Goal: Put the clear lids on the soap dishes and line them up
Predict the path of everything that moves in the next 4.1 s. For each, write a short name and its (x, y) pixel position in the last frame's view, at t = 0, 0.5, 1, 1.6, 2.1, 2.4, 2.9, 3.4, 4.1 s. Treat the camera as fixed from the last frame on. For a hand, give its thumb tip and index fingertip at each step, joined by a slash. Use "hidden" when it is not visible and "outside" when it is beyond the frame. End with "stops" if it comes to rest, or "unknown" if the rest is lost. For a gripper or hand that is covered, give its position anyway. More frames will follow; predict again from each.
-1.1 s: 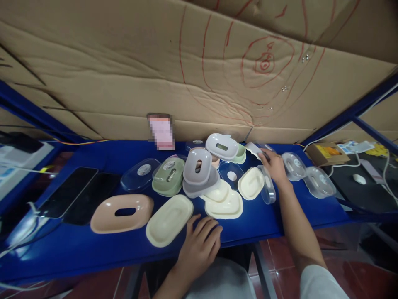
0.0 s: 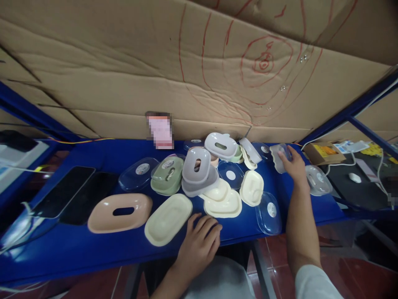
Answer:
cream soap dish base: hidden hidden hidden hidden hidden hidden (188, 206) (159, 198) (208, 154)
cream soap dish base: hidden hidden (264, 166) (272, 172) stops
grey slotted soap tray: (280, 158) (264, 156) (265, 152) (247, 137) stops
grey slotted soap tray: (318, 181) (318, 181) (318, 181) (311, 179) (276, 189) (243, 197) (187, 206) (206, 141) (190, 143)
clear lid with sticker: (269, 213) (269, 213) (269, 213) (268, 208) (258, 191) (258, 189) (259, 186) stops
clear lid with sticker: (319, 178) (319, 178) (319, 178) (312, 175) (284, 186) (256, 197) (223, 149) hidden hidden
clear lid with sticker: (284, 154) (267, 151) (268, 148) (277, 153) stops
left hand: (218, 231)/(223, 229) (216, 231)/(223, 229) (218, 231)/(223, 229) (268, 238)/(274, 228) (274, 231)/(278, 204) (268, 222)/(233, 175) (182, 214)/(182, 191) (173, 193)/(154, 180) (183, 203)/(179, 183)
right hand: (279, 153)/(286, 147) (266, 153)/(264, 151) (266, 156)/(263, 150) (302, 164)/(315, 161) unknown

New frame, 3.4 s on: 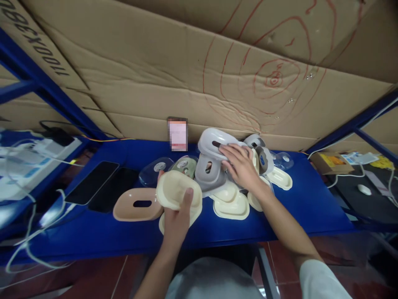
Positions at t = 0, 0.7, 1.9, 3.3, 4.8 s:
cream soap dish base: (169, 222) (169, 222) (197, 213) (193, 211) (187, 226)
cream soap dish base: (232, 208) (232, 208) (235, 222) (220, 240) (210, 266)
cream soap dish base: (178, 192) (220, 156) (233, 147) stops
grey slotted soap tray: (211, 184) (211, 184) (211, 184) (211, 184) (192, 220)
grey slotted soap tray: (219, 145) (203, 146) stops
left hand: (191, 188)/(173, 176) (200, 197)/(195, 180) (190, 242)/(200, 235) (189, 239)/(194, 231) (183, 238)/(172, 235)
right hand: (224, 168)/(218, 156) (230, 167)/(221, 159) (225, 217)/(224, 201) (226, 232)/(221, 220) (199, 236)/(192, 233)

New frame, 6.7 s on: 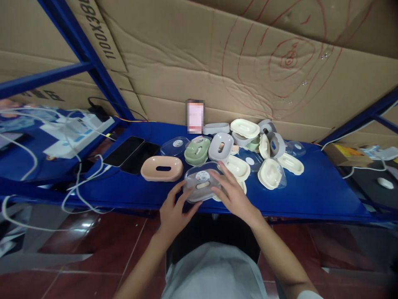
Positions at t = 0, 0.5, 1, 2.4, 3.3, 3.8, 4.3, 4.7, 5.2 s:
cream soap dish base: (231, 189) (231, 189) hidden (229, 174) (220, 166) (226, 170) hidden hidden hidden
grey slotted soap tray: (202, 185) (200, 186) (212, 189) (317, 176) (311, 169) stops
grey slotted soap tray: (221, 147) (221, 147) (221, 147) (221, 147) (220, 143) (216, 170) (218, 178) (217, 175) (218, 175)
clear lid with sticker: (203, 179) (200, 182) (211, 189) (319, 174) (314, 168) stops
left hand: (196, 199)/(191, 189) (195, 200)/(188, 189) (199, 204)/(199, 187) (212, 203)/(219, 182) (207, 189)/(208, 190) (205, 198)/(208, 182) (204, 196)/(205, 178) (209, 197)/(214, 177) (209, 193)/(215, 180)
right hand: (215, 187)/(211, 169) (210, 200)/(202, 186) (222, 207)/(215, 187) (306, 181)/(327, 174) (225, 159)/(218, 154) (215, 193)/(214, 183) (225, 190)/(212, 182) (214, 194)/(207, 186) (254, 161)/(253, 160)

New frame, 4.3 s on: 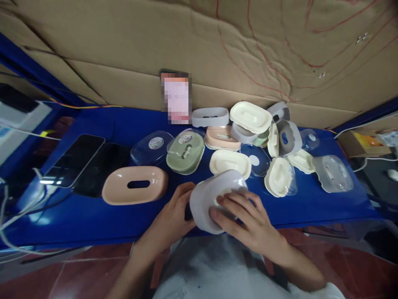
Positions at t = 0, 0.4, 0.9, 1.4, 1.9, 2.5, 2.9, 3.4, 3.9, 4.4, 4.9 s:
cream soap dish base: (230, 164) (230, 164) (230, 164) (230, 164) (230, 164) (230, 164) (230, 164) (230, 164) (230, 164) (212, 166) (208, 186)
cream soap dish base: (279, 177) (279, 177) (279, 177) (279, 177) (279, 177) (279, 177) (279, 177) (279, 177) (257, 182) (244, 187) (253, 169)
grey slotted soap tray: (218, 200) (215, 193) (217, 197) (218, 199) (218, 200) (221, 204) (284, 194) (358, 183) (376, 190) stops
clear lid with sticker: (288, 179) (288, 179) (288, 179) (288, 179) (288, 179) (288, 179) (288, 179) (288, 179) (265, 173) (265, 166) (272, 168)
clear lid with sticker: (254, 160) (254, 160) (264, 166) (233, 195) (221, 197) (223, 201) (288, 192) (360, 180) (379, 188) stops
left hand: (199, 212)/(199, 190) (205, 214)/(212, 192) (205, 213)/(212, 198) (206, 216)/(212, 192) (206, 217)/(209, 193) (205, 219)/(207, 197) (208, 220)/(210, 188) (206, 211)/(211, 196) (206, 208)/(215, 187) (207, 207)/(213, 184) (179, 201)/(188, 187)
right hand: (227, 218)/(209, 211) (212, 215)/(203, 204) (265, 170)/(262, 166) (266, 182)/(254, 170) (226, 216)/(218, 200) (225, 220)/(216, 206) (279, 213)/(299, 203) (348, 186)/(368, 180) (250, 201)/(244, 189) (273, 189)/(265, 180) (255, 197)/(243, 187)

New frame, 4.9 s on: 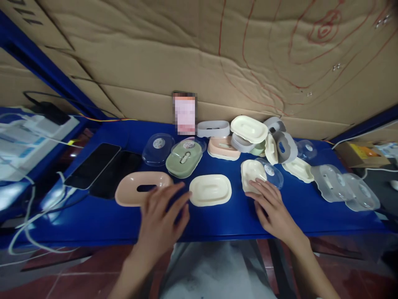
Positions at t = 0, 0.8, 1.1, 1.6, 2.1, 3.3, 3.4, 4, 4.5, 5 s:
peach slotted soap tray: (143, 189) (210, 187) (210, 191) (219, 203) (220, 205) (327, 159) (335, 156) stops
green slotted soap tray: (184, 159) (184, 159) (184, 159) (184, 159) (184, 159) (184, 159) (184, 159) (184, 159) (184, 159) (199, 160)
cream soap dish base: (253, 176) (255, 177) (255, 177) (255, 177) (255, 177) (255, 177) (255, 177) (231, 200) (227, 202) (226, 206)
clear lid with sticker: (158, 149) (158, 149) (158, 149) (158, 149) (158, 149) (158, 149) (161, 147) (186, 208) (206, 201) (167, 186)
clear lid with sticker: (188, 147) (188, 147) (188, 147) (188, 147) (188, 147) (188, 147) (188, 147) (188, 147) (188, 147) (196, 150)
clear lid with sticker: (271, 174) (271, 174) (270, 173) (220, 199) (221, 202) (329, 157) (337, 153) stops
left hand: (183, 204)/(192, 190) (212, 205)/(222, 193) (201, 206)/(209, 194) (211, 218)/(208, 186) (211, 219)/(211, 188) (174, 177)/(178, 160) (167, 168)/(167, 152) (177, 228)/(175, 220) (194, 218)/(197, 213) (174, 201)/(180, 193)
right hand: (255, 202)/(243, 192) (221, 207)/(215, 188) (244, 194)/(242, 177) (227, 221)/(219, 203) (226, 223)/(220, 207) unknown

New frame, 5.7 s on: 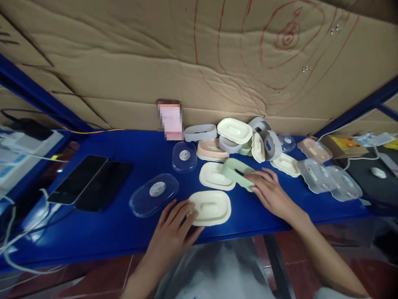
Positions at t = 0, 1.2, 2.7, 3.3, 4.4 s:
green slotted soap tray: (240, 174) (217, 212) (216, 206) (166, 198) (136, 183)
cream soap dish base: (209, 208) (215, 230) hidden hidden hidden
cream soap dish base: (217, 176) (217, 176) (217, 176) (217, 176) (208, 200)
clear lid with sticker: (154, 194) (154, 194) (217, 203) (167, 194) (136, 177)
peach soap dish with cream base: (213, 150) (213, 150) (213, 150) (213, 150) (214, 161)
left hand: (200, 222)/(200, 214) (206, 234)/(210, 221) (208, 224)/(214, 203) (167, 211)/(163, 195) (197, 211)/(200, 192)
right hand: (251, 189)/(242, 178) (232, 229)/(221, 221) (231, 221)/(225, 202) (232, 213)/(231, 191) (218, 169)/(211, 160)

